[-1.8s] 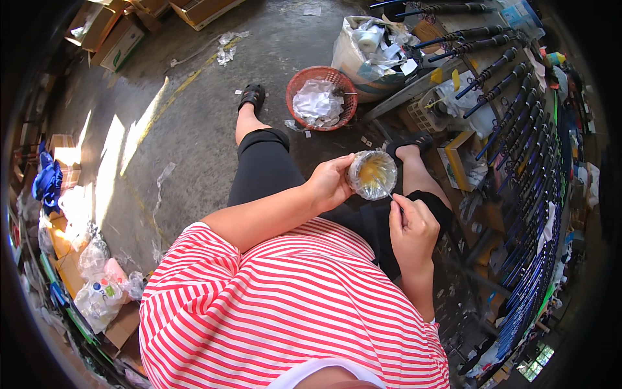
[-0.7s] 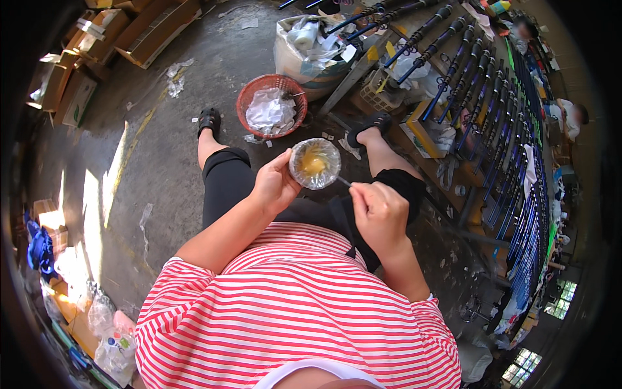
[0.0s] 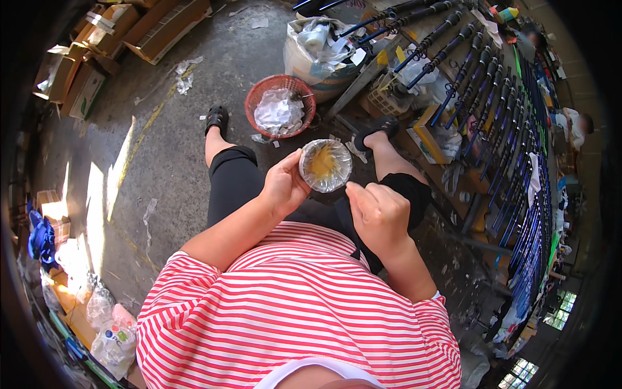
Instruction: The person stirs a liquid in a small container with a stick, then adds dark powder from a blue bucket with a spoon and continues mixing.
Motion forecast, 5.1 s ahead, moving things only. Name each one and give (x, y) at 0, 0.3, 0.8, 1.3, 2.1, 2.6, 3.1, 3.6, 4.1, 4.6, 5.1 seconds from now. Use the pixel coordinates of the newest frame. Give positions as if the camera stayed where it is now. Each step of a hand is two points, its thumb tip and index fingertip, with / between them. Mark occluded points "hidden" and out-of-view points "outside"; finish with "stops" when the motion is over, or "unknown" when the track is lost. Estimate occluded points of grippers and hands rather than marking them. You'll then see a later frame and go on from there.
small plastic-lined mixing cup: (326, 165) (325, 165) (325, 164) (320, 160) (312, 158) (305, 148) (297, 148) (288, 147) (200, 75) (71, 37) outside
thin stirring stick: (339, 179) (336, 181) (336, 180) (335, 176) (332, 169) (333, 168) (323, 175) (309, 172) (243, 124) (114, 85) (386, 2)
right hand: (353, 191)/(352, 188) (352, 195)/(353, 190) (350, 195)/(351, 195) (354, 190)/(356, 188) (345, 183)/(348, 173) (337, 195)/(354, 160) (324, 202)/(338, 167) (296, 188)/(318, 126) (224, 128)/(233, 63) (90, 95)/(123, 4) outside

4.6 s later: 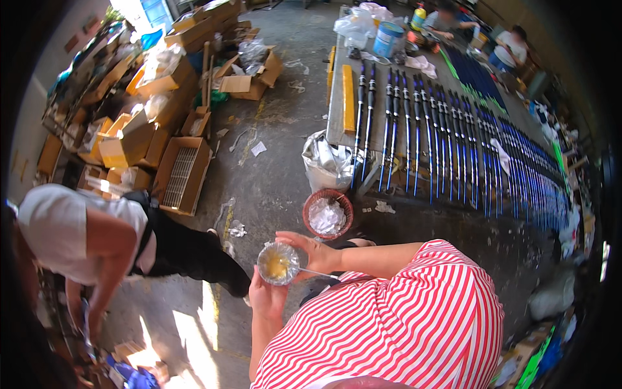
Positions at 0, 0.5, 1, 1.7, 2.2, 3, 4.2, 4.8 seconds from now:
small plastic-lined mixing cup: (278, 264) (382, 129) (399, 131) stops
thin stirring stick: (311, 271) (385, 155) hidden hidden hidden hidden hidden hidden
small clear bag of dark metal parts: hidden (356, 53) (356, 53) (356, 53) (356, 53) (360, 55) (342, 48) (353, 69)
left hand: (256, 265)/(272, 254) (230, 219)/(244, 219) (189, 220)/(195, 224) (256, 94)/(253, 101) (322, 61)/(323, 62) (360, 67)/(360, 67) (333, 64)/(344, 64) (351, 69)/(355, 75)
right hand: (296, 281)/(279, 230) (371, 150)/(404, 131) (392, 151)/(425, 152) (308, 243)/(311, 251) (285, 205)/(285, 212) (250, 168)/(248, 172) (341, 50)/(343, 49) (316, 97)/(318, 99)

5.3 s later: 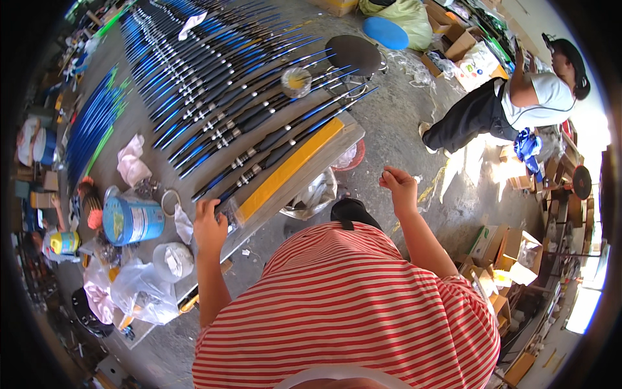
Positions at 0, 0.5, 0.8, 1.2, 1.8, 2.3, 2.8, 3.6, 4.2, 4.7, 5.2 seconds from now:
left hand: (221, 215)/(218, 202) (327, 141)/(328, 132) (361, 111)/(361, 103) (354, 110)/(353, 105) (354, 110)/(353, 106) (353, 111)/(352, 108) (356, 109)/(357, 109) (372, 114)/(370, 108) (263, 198)/(262, 190) (208, 237)/(203, 236) (130, 245)/(114, 194)
right hand: (386, 173)/(385, 169) (390, 109)/(388, 110) (377, 100)/(376, 100) (370, 101)/(370, 101) (370, 101)/(371, 100) (368, 103)/(367, 101) (369, 103)/(366, 101) (368, 107)/(363, 106) (301, 170)/(294, 165) (346, 162)/(345, 162) (366, 165)/(364, 166)

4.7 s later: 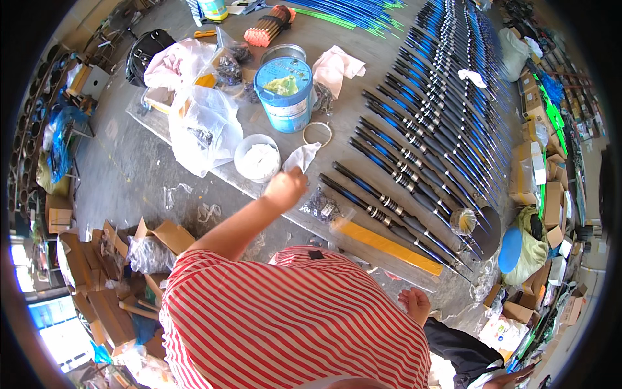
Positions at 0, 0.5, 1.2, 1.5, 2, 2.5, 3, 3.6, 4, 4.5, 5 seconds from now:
small plastic-lined mixing cup: (464, 221) (464, 221) (464, 221) (464, 221) (458, 219) (447, 253) (291, 302) (208, 274) (197, 235) (180, 174) (161, 155)
thin stirring stick: (471, 239) (471, 239) (471, 239) (471, 239) (466, 235) (459, 269) (315, 324) (199, 296) (175, 247) (168, 186) (170, 172)
blue bucket lid: (283, 79) (290, 78) (313, 41) (316, 55) stops
left hand: (302, 189)/(301, 182) (263, 102)/(311, 65) (318, 20)/(328, 5) (422, 195)/(443, 170) (448, 232)/(460, 193) (437, 267)/(443, 224) (303, 312)/(277, 283) (230, 283)/(194, 257) (218, 247)/(184, 220) (194, 200)/(176, 155) (170, 179)/(161, 138)
right hand: (412, 291)/(411, 289) (412, 305)/(410, 303) (403, 312)/(400, 309) (412, 307)/(410, 304) (422, 325)/(419, 323) (446, 300)/(445, 295) (331, 325)/(327, 318) (207, 291)/(217, 286) (183, 250)/(196, 248) (178, 189)/(187, 195) (253, 145)/(260, 139)

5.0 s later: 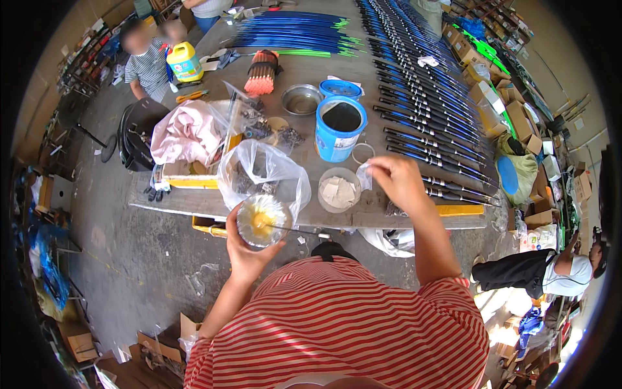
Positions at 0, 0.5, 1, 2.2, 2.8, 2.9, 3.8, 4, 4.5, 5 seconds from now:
small plastic-lined mixing cup: (263, 221) (255, 202) (263, 198) (268, 196) (297, 170) (301, 169) (299, 168) (298, 167) (293, 156) (314, 121)
thin stirring stick: (294, 230) (301, 196) (301, 188) (306, 186) (333, 166) (335, 167) (334, 166) (333, 164) (320, 140) (350, 113)
metal spoon: hidden hidden hidden (339, 124) (345, 120) (338, 125) (315, 149) (326, 130) hidden hidden
left hand: (282, 243)/(244, 206) (279, 222)/(231, 197) (288, 216)/(238, 195) (291, 215)/(246, 188) (311, 193)/(274, 159) (315, 192)/(280, 158) (316, 192)/(278, 158) (315, 190)/(278, 156) (313, 175)/(279, 151) (319, 147)/(297, 106)
right hand: (370, 171)/(371, 164) (334, 129)/(332, 131) (339, 124)/(339, 125) (341, 120)/(343, 123) (371, 114)/(369, 121) (366, 118)/(363, 125) (343, 137)/(339, 141) (353, 120)/(349, 125) (349, 131)/(343, 107) (357, 132)/(357, 123)

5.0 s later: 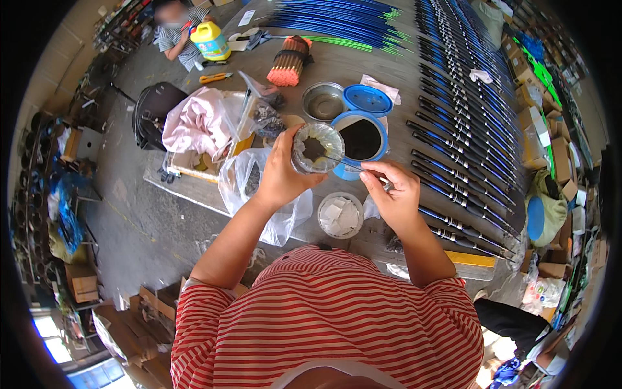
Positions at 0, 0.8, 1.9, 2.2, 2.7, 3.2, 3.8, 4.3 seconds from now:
small plastic-lined mixing cup: (318, 148) (335, 131) (286, 276) (309, 287) (320, 296) (313, 304) (281, 295) (250, 256)
thin stirring stick: (348, 164) (369, 150) (278, 316) (304, 323) (323, 331) (325, 338) (286, 330) (286, 275)
left hand: (321, 176)/(302, 126) (341, 155)/(323, 114) (295, 299)/(272, 253) (314, 307)/(295, 267) (322, 314)/(306, 276) (314, 312)/(299, 286) (287, 309)/(266, 276) (262, 279)/(235, 235)
right hand: (362, 174)/(364, 164) (371, 155)/(373, 145) (284, 327)/(287, 324) (311, 337)/(315, 337) (325, 344)/(332, 344) (334, 354)/(340, 356) (290, 346)/(300, 349) (312, 302)/(314, 285)

